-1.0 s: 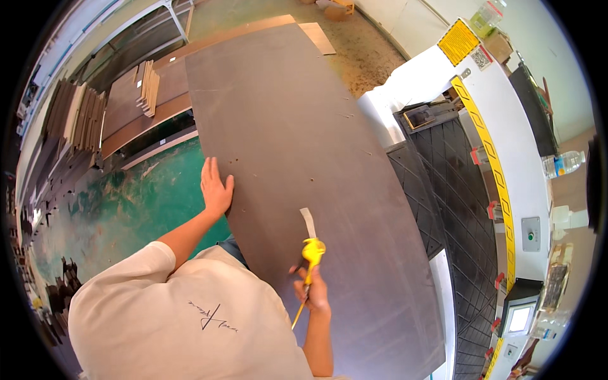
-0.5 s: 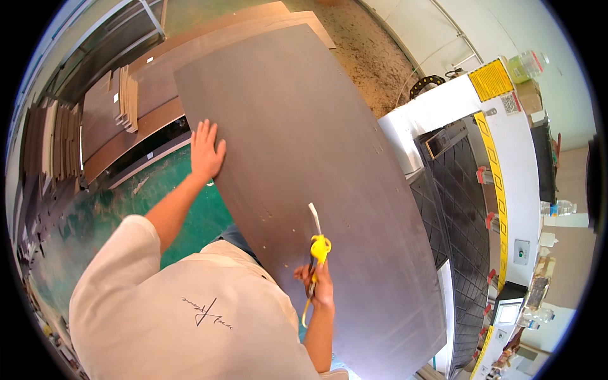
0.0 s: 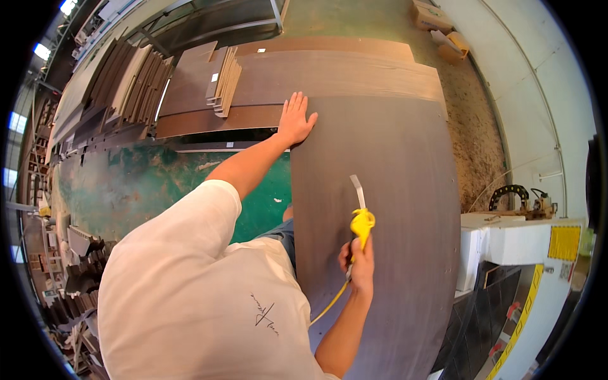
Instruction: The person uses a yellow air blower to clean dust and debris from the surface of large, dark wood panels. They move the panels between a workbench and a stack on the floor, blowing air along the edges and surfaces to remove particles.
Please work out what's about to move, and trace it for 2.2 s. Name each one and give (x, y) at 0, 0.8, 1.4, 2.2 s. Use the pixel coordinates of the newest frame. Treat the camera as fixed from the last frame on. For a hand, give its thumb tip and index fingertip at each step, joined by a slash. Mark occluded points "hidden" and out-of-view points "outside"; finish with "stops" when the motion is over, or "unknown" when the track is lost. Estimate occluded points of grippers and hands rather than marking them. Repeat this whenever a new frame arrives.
yellow air blower gun: (362, 225) (416, 216) (409, 273) (298, 328)
left hand: (315, 114)/(303, 95) (445, 128)/(447, 112) (448, 198)/(461, 194) (326, 258)/(350, 261)
right hand: (350, 238)/(350, 229) (411, 220)/(410, 219) (396, 265)/(395, 266) (282, 331)/(293, 329)

